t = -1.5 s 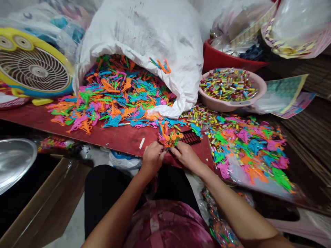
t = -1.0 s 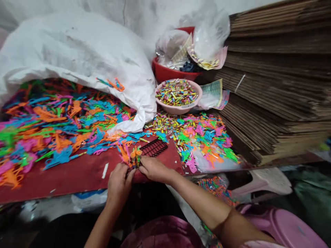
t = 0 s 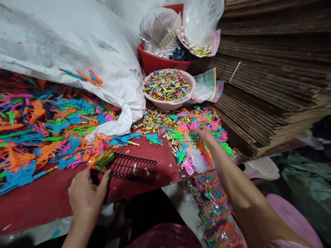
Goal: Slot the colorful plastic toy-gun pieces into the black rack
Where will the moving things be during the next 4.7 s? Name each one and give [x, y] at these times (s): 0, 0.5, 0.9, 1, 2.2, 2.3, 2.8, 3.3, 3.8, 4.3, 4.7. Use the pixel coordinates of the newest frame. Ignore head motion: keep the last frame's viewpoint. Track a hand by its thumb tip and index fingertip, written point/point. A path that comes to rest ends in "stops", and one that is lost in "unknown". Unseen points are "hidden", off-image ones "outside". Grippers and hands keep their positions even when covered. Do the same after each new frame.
black plastic rack: [124, 174] [116, 181] [107, 188] [107, 188] [110, 180] [111, 179] [111, 177] [110, 179] stops
pink toy-gun piece: [194, 126] [151, 147] [151, 141] [154, 136] [121, 153] [122, 151] [119, 152] [119, 153] [117, 152] [111, 155] [116, 154]
right hand: [193, 129]/[197, 130] [159, 151]/[159, 153] [158, 142]/[156, 144] [155, 144]/[152, 143] [119, 162]/[124, 164] [119, 162]/[126, 166] [117, 162]/[123, 166] [117, 163]/[123, 166] [117, 164]/[125, 165] [114, 160]/[123, 165] [116, 165]/[119, 166]

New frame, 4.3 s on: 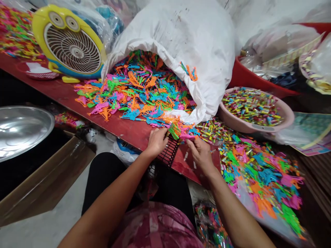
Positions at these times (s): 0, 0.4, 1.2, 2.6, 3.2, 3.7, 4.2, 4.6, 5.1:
pink toy-gun piece: [186, 136] [186, 137] [188, 137] [180, 139] [181, 138] [179, 138] [180, 138] [178, 138] [172, 131]
left hand: [166, 137]/[168, 136] [166, 137]/[167, 136] [166, 138]/[168, 136] [167, 138]/[167, 136] [167, 138]/[168, 136] [167, 137]/[168, 136] [167, 138]/[168, 136] [167, 138]/[167, 134] [166, 139]/[158, 138]
right hand: [188, 141]/[190, 148] [183, 144]/[182, 146] [188, 145]/[189, 149] [181, 144]/[181, 145] [182, 142]/[183, 149] [181, 145]/[180, 148] [180, 142]/[182, 147] [180, 142]/[179, 146] [224, 165]/[220, 159]

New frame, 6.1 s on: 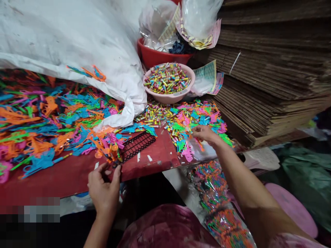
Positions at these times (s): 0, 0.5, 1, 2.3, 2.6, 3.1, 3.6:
pink and orange toy-gun pieces: [197, 140] [136, 165] [137, 153] [124, 147] [121, 147] hidden hidden
left hand: [118, 167]/[106, 164] [135, 174]/[132, 165] [115, 175]/[108, 167] [116, 165]/[114, 165] [117, 167]/[112, 166] [123, 152]/[103, 142] [122, 146]/[119, 142]
right hand: [192, 135]/[191, 134] [146, 153]/[148, 150] [141, 164]/[144, 166] [123, 156]/[127, 158] [124, 157]/[124, 158] [123, 162]/[124, 166] [123, 160]/[122, 160]

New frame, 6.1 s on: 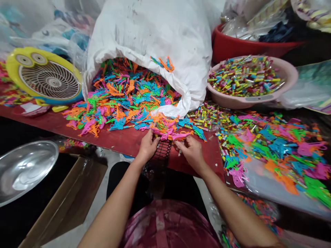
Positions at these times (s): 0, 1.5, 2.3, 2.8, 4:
black plastic rack: [162, 152] [163, 153] [163, 153] [164, 154] [164, 159]
pink toy-gun piece: [177, 136] [170, 138] [168, 137] [172, 138] hidden
right hand: [176, 141]/[177, 143] [169, 141]/[172, 145] [169, 141]/[168, 140] [172, 140]/[172, 143] [172, 142]/[172, 144]

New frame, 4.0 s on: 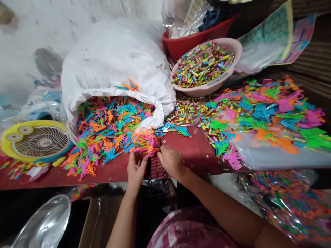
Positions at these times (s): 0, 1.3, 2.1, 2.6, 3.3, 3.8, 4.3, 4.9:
black plastic rack: [157, 172] [162, 170] [145, 174] [134, 176] [133, 188] [138, 187] [146, 171] [150, 170]
left hand: [144, 157]/[139, 149] [153, 138]/[150, 134] [151, 135]/[153, 134] [149, 137]/[151, 134] [147, 141]/[146, 137] [146, 149]/[146, 149] [143, 150]/[142, 149] [145, 144]/[143, 138]
right hand: [159, 153]/[161, 153] [158, 152]/[159, 148] [156, 149]/[159, 152] [155, 152]/[158, 154] [156, 151]/[161, 153] [155, 155]/[157, 153] [164, 152]/[159, 151] [153, 154]/[153, 153]

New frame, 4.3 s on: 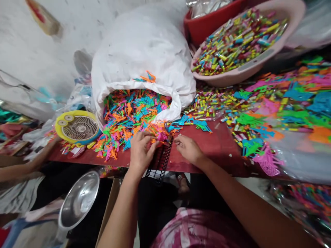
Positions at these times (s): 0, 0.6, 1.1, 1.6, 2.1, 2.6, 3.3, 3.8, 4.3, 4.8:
black plastic rack: [159, 160] [164, 160] [160, 162] [158, 165] [156, 165] [146, 162] [140, 172] stops
orange toy-gun piece: hidden hidden hidden hidden [166, 139] [173, 142] [168, 150] [159, 154] [163, 156] [170, 169]
left hand: [158, 141]/[157, 140] [160, 134]/[159, 128] [150, 151]/[147, 143] [161, 148]/[158, 142] [162, 148]/[158, 144] [162, 160]/[162, 155] [170, 167]/[174, 167] [164, 166]/[169, 164] [160, 170]/[170, 169] [161, 174]/[169, 184]
right hand: [179, 146]/[174, 144] [168, 146]/[168, 145] [167, 145]/[167, 144] [169, 144]/[167, 147] [169, 142]/[169, 142] [172, 148]/[177, 149] [169, 150]/[174, 159] [160, 155]/[166, 163] [162, 160]/[160, 144] [164, 167]/[168, 170]

